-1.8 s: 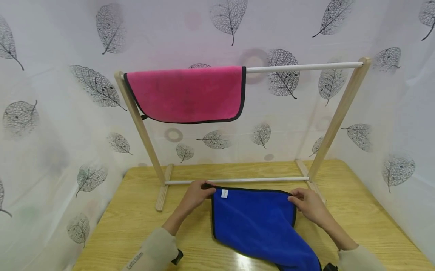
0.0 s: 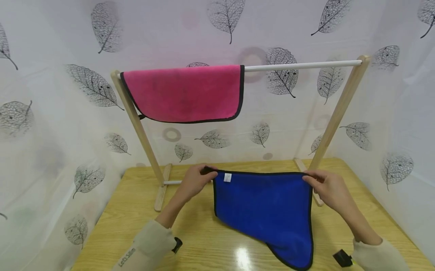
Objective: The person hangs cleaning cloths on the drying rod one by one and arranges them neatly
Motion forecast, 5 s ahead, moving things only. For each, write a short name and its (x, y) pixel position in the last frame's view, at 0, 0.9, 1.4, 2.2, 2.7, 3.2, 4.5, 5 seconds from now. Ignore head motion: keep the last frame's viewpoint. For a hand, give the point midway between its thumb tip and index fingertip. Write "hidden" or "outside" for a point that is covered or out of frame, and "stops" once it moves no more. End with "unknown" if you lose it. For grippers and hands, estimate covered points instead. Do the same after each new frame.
blue cloth with black trim: (268, 209) (267, 197) (271, 191) (276, 177) (280, 174) (286, 163) (295, 135) (296, 127)
left hand: (217, 173) (218, 161) (221, 157) (225, 148) (231, 139) (234, 127) (241, 92) (243, 81)
right hand: (304, 176) (309, 167) (315, 162) (326, 149) (336, 140) (346, 127) (359, 93) (367, 80)

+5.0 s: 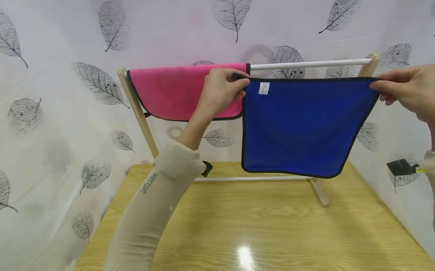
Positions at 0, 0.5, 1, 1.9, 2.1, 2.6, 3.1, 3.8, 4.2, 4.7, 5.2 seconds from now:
blue cloth with black trim: (302, 126) (304, 114) (305, 107) (305, 93) (305, 92) (306, 89) (306, 88) (305, 88) (306, 92) stops
left hand: (249, 80) (253, 66) (254, 57) (253, 38) (254, 35) (255, 36) (254, 45) (253, 49) (252, 51) (257, 60) (259, 63)
right hand: (377, 79) (380, 66) (380, 55) (379, 31) (376, 28) (373, 29) (363, 38) (354, 46) (357, 54) (358, 55) (360, 59)

